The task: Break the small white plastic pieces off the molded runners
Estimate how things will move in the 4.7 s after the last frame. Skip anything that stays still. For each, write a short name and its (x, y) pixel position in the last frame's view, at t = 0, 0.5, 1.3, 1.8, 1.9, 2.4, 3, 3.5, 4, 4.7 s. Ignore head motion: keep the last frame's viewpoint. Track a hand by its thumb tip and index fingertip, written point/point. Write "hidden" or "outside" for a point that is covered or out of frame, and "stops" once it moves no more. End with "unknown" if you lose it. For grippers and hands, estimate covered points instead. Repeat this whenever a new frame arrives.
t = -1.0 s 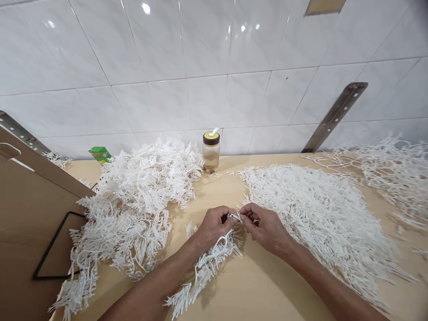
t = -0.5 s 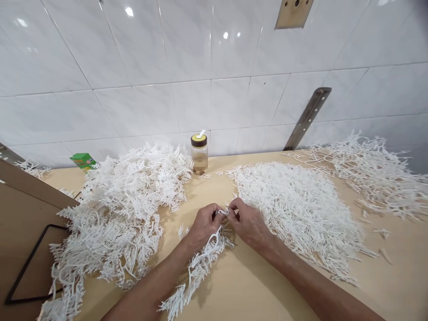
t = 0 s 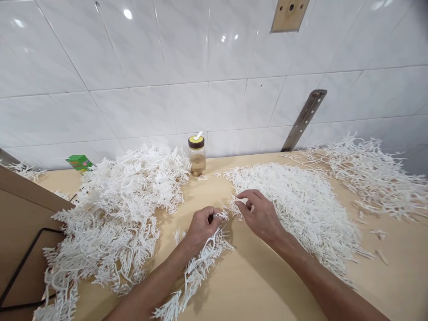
white branched plastic runner: (200, 263) (199, 268) (201, 267) (201, 270) (201, 271) (201, 274) (202, 266) (203, 268) (204, 268) (203, 273)
left hand: (225, 216)/(223, 221) (224, 220)/(227, 222) (225, 218)/(224, 221) (225, 221)/(223, 215) (223, 223)/(222, 215) (224, 228)/(226, 215) (224, 217)/(224, 215) (222, 223)/(225, 215) (227, 221)/(223, 215) (219, 218)/(225, 223)
right hand: (239, 202)/(237, 202) (232, 216)/(226, 217) (238, 203)/(238, 204) (227, 216)/(220, 211) (227, 218)/(219, 215) (227, 220)/(222, 223) (227, 210)/(228, 214) (225, 210)/(228, 217) (224, 215)/(224, 216) (227, 217)/(225, 216)

